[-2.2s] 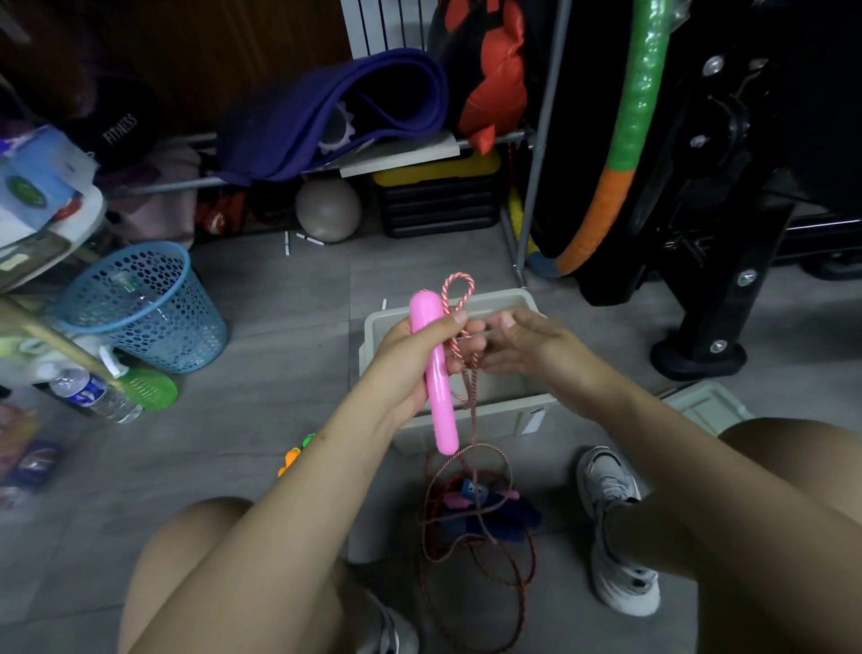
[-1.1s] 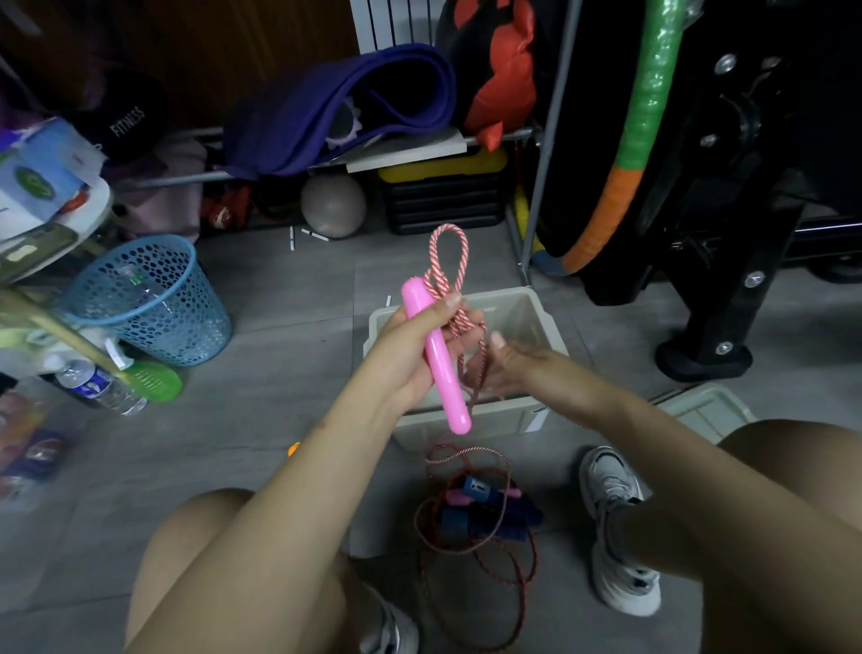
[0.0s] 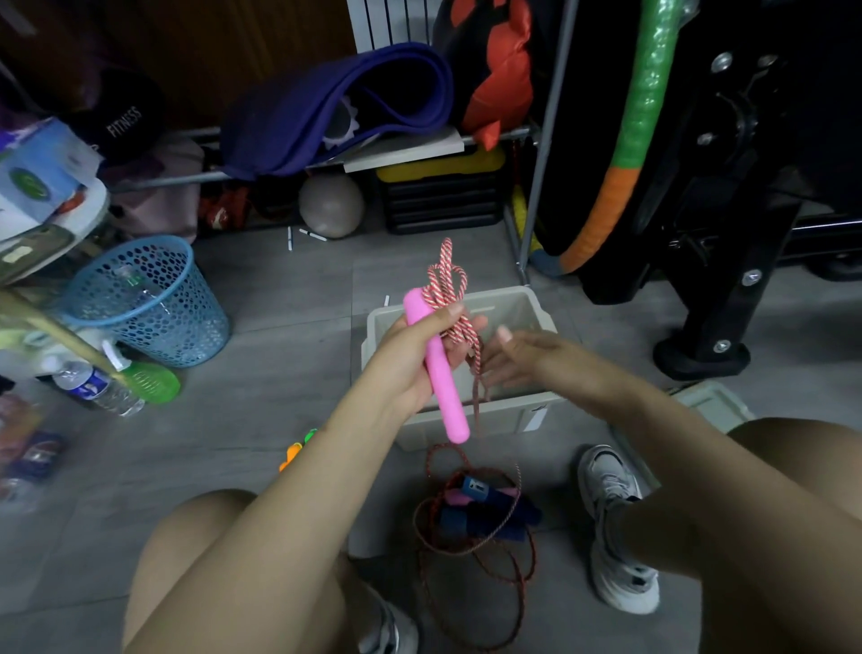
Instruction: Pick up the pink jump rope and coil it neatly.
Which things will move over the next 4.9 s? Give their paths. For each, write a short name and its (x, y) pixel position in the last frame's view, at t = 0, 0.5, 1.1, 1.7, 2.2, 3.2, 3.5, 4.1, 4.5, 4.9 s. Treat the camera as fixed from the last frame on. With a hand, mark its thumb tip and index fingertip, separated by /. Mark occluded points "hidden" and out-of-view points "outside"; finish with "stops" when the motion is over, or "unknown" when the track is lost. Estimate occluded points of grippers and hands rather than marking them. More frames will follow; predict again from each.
pink jump rope with striped cord: (443, 348) (419, 345) (445, 346) (432, 344) (402, 348) (454, 338) (448, 342) (387, 324) (473, 363) (456, 355)
left hand: (466, 308)/(463, 309) (445, 317)/(430, 304) (472, 315)/(462, 308) (452, 304)/(453, 303) (430, 315)/(410, 314) (485, 323)/(467, 321) (467, 300)/(461, 301) (403, 280)/(393, 284) (513, 379)/(505, 354) (477, 312)/(466, 322)
right hand: (493, 329)/(477, 361) (522, 323)/(523, 340) (506, 313)/(495, 335) (473, 359)/(465, 352) (510, 390)/(524, 416) (538, 233)/(514, 235) (496, 345)/(491, 359) (507, 386)/(516, 407) (508, 304)/(492, 321) (499, 350)/(497, 352)

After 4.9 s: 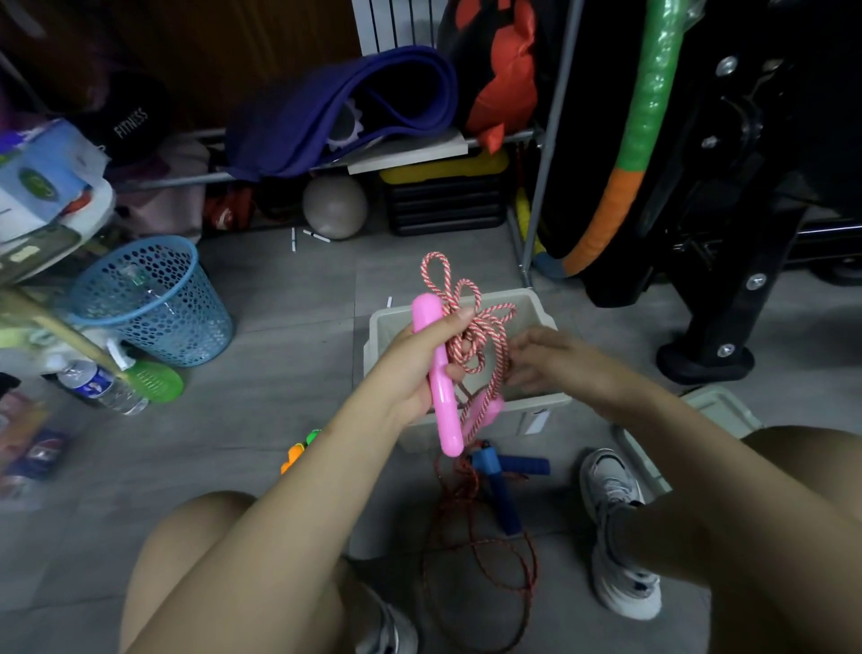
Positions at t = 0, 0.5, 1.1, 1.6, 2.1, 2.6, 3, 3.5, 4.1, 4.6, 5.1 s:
pink jump rope with striped cord: (458, 357) (434, 346) (468, 398) (494, 407) (495, 410) (496, 399) (510, 378) (500, 380) (483, 363) (481, 356) (467, 344)
left hand: (479, 315)/(468, 324) (423, 279)/(427, 291) (489, 354)/(470, 366) (494, 331)/(522, 353) (515, 368)/(527, 392) (520, 399)/(528, 410) (524, 381)/(535, 397) (519, 367)/(535, 380) (499, 351)/(523, 368) (501, 351)/(522, 359) (484, 336)/(505, 342)
right hand: (501, 352)/(499, 355) (468, 399)/(469, 385) (493, 356)/(485, 364) (489, 346)/(471, 345) (488, 343)/(480, 336) (494, 331)/(484, 343) (521, 307)/(505, 323) (508, 307)/(500, 326) (553, 277)/(486, 282) (525, 303)/(534, 310) (522, 303)/(517, 323)

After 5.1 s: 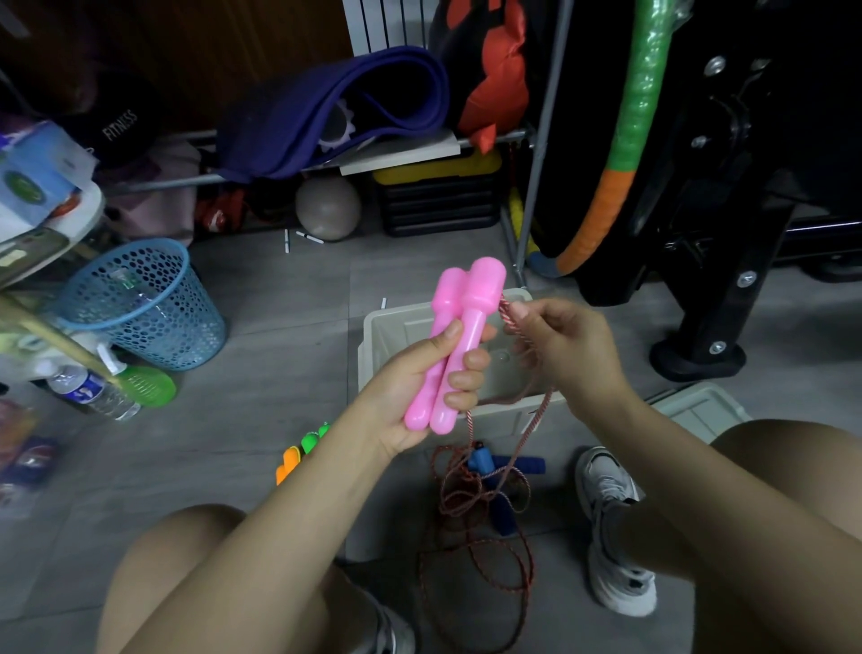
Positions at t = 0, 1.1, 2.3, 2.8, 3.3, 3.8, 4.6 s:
pink jump rope with striped cord: (459, 345) (456, 347) (499, 410) (500, 452) (477, 421) (446, 373) (435, 337)
left hand: (476, 338)/(497, 343) (473, 334)/(489, 341) (507, 417)/(473, 437) (504, 480)/(487, 488) (484, 452)/(456, 464) (464, 393)/(464, 413) (450, 333)/(446, 348)
right hand: (514, 304)/(509, 323) (501, 320)/(500, 343) (472, 396)/(481, 350) (477, 420)/(486, 412) (474, 346)/(466, 372) (485, 380)/(465, 381) (462, 371)/(459, 389)

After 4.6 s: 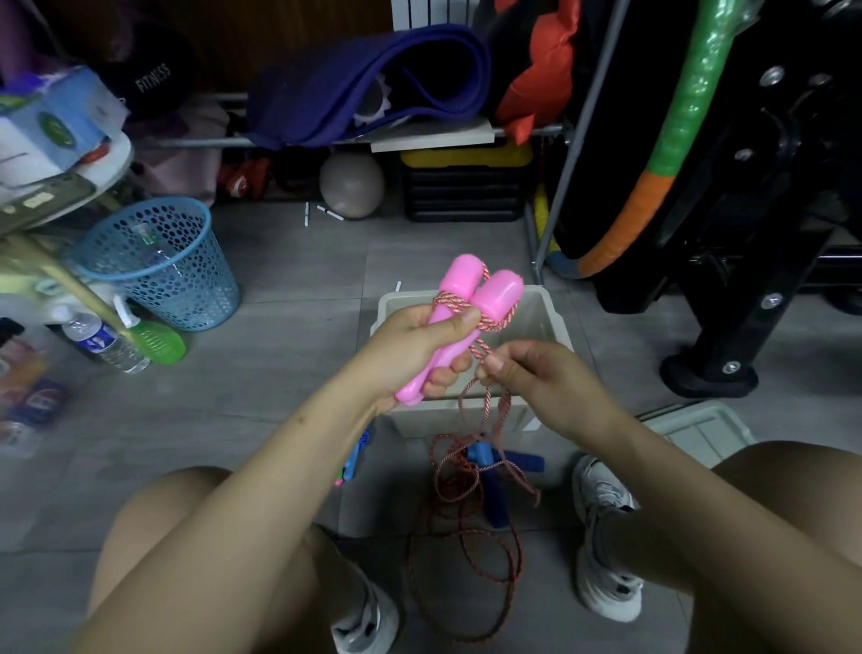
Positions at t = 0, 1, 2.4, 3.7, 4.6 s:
pink jump rope with striped cord: (461, 321) (508, 383) (504, 404) (513, 453) (463, 350)
left hand: (477, 318)/(471, 334) (520, 392)/(508, 387) (520, 409)/(482, 421) (514, 471)/(481, 455) (462, 358)/(452, 355)
right hand: (484, 358)/(479, 376) (479, 361)/(505, 365) (482, 353)/(492, 362) (480, 358)/(490, 358) (523, 332)/(491, 365)

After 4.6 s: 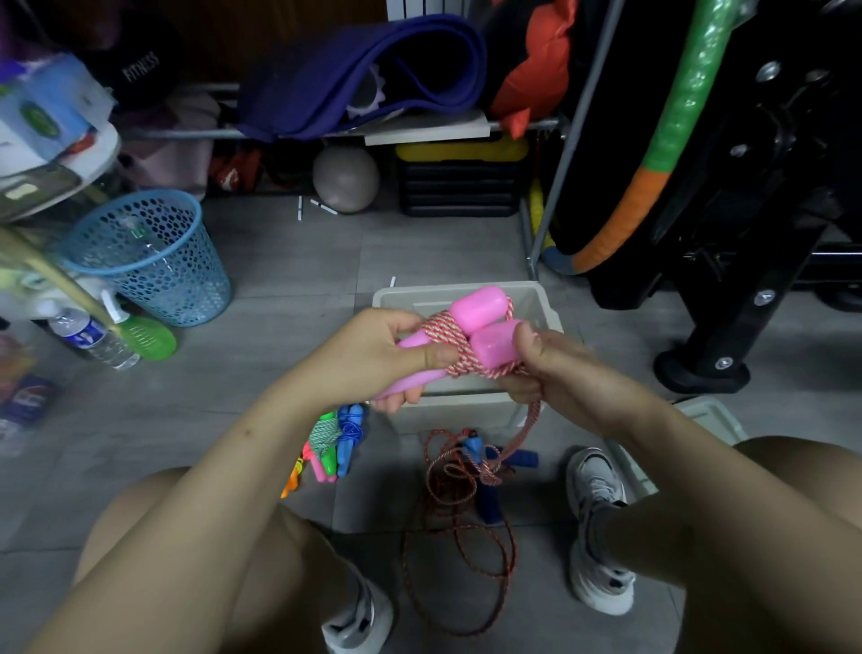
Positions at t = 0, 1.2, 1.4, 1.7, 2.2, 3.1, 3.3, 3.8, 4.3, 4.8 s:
pink jump rope with striped cord: (458, 347) (469, 330) (477, 345) (487, 369) (507, 414) (505, 404) (506, 405) (504, 391) (504, 403) (504, 440)
left hand: (456, 355)/(447, 351) (473, 329)/(465, 341) (487, 369)/(476, 363) (513, 399)/(494, 393) (500, 405)/(462, 430) (500, 406)/(462, 408) (502, 410)/(452, 406) (498, 403)/(469, 400) (496, 409)/(471, 412) (494, 454)/(462, 442)
right hand: (519, 329)/(486, 362) (489, 349)/(492, 351) (501, 334)/(495, 341) (478, 362)/(485, 364) (478, 387)/(477, 377) (479, 367)/(479, 366) (477, 364)/(483, 370) (475, 361)/(476, 359) (472, 371)/(476, 368) (502, 392)/(496, 388)

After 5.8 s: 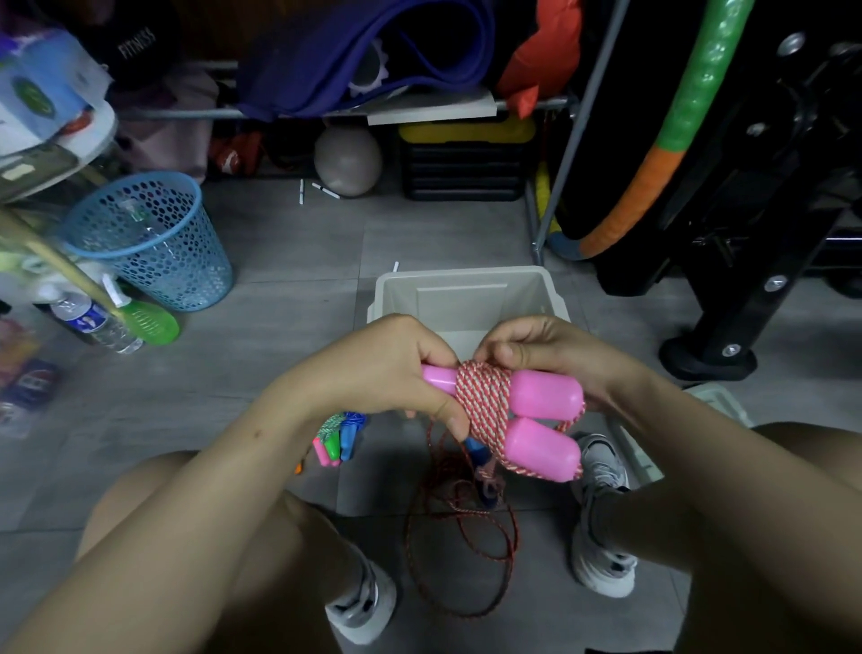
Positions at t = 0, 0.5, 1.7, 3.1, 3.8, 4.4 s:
pink jump rope with striped cord: (493, 407) (480, 346) (426, 255) (511, 353) (524, 389) (524, 381)
left hand: (472, 434)/(446, 411) (470, 364)/(458, 319) (427, 254)/(425, 274) (516, 372)/(503, 365) (510, 381)/(497, 392) (503, 380)/(507, 282)
right hand: (507, 357)/(479, 362) (571, 320)/(470, 330) (488, 329)/(482, 350) (483, 335)/(499, 341) (508, 340)/(510, 334) (503, 329)/(509, 329)

